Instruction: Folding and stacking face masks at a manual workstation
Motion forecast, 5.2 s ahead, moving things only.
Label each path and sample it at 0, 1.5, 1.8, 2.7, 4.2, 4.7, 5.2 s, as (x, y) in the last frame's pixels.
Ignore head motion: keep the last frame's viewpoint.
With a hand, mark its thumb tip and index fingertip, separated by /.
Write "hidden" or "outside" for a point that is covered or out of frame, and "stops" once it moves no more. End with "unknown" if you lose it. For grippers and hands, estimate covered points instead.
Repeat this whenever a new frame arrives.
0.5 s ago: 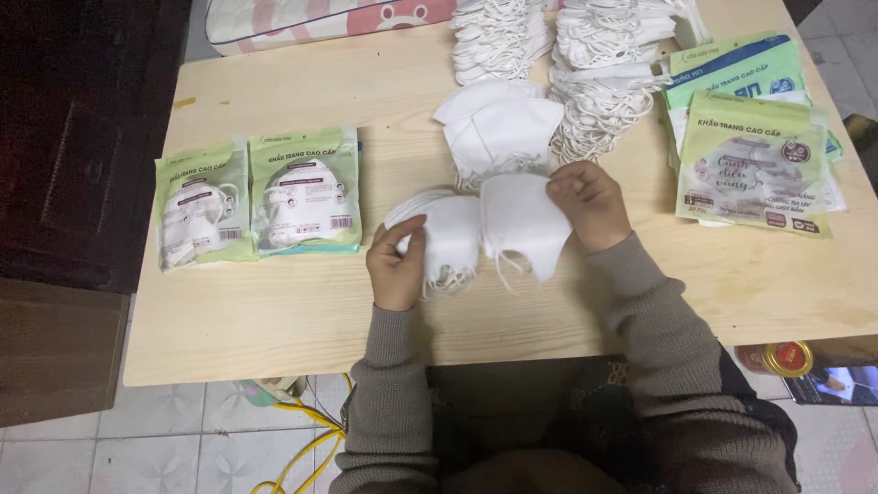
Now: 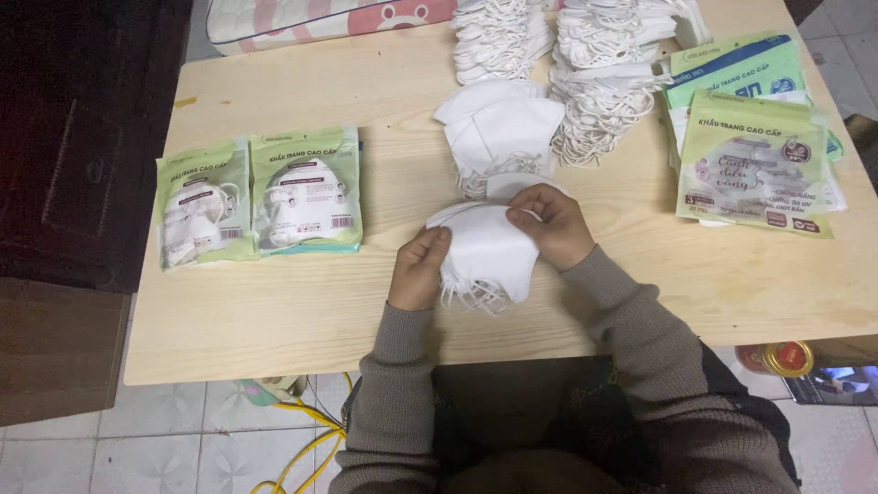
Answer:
stack of folded white masks: (475, 247) (479, 268) (481, 271) (487, 266) (448, 234) (410, 220) (415, 227)
small bunch of white masks: (505, 136) (505, 136) (505, 136) (505, 136) (527, 137) (536, 194) (520, 178)
left hand: (440, 229)/(454, 231) (453, 228)/(467, 241) (453, 231)/(468, 242) (472, 243)/(475, 246) (412, 219)/(412, 244) (369, 220)/(374, 227) (373, 224)/(378, 228)
right hand: (511, 211)/(512, 200) (481, 244)/(475, 236) (479, 247)/(476, 247) (492, 232)/(491, 222) (521, 180)/(494, 128) (543, 238)/(520, 198) (518, 224)/(503, 186)

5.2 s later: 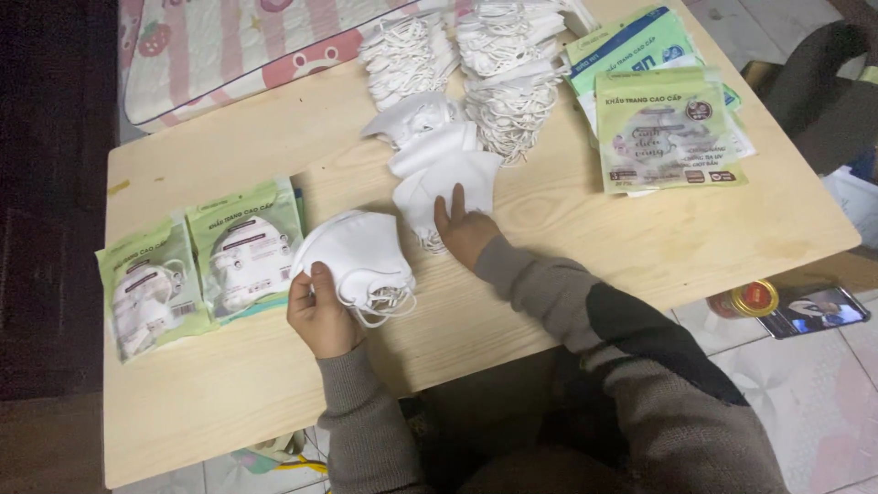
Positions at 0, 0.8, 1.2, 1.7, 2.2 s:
stack of folded white masks: (357, 261) (431, 260) (434, 259) (436, 252) (448, 253)
small bunch of white masks: (444, 192) (441, 201) (422, 197) stops
white face mask: hidden hidden (461, 190) (446, 250) hidden
left hand: (313, 267)/(319, 270) (407, 261)/(398, 254) (411, 261)/(417, 256) (395, 246)/(404, 243) (409, 241)/(413, 234)
right hand: (462, 233)/(439, 200) (468, 187)/(467, 164) (494, 149)/(488, 142) (459, 216)/(453, 214) (468, 197)/(476, 155)

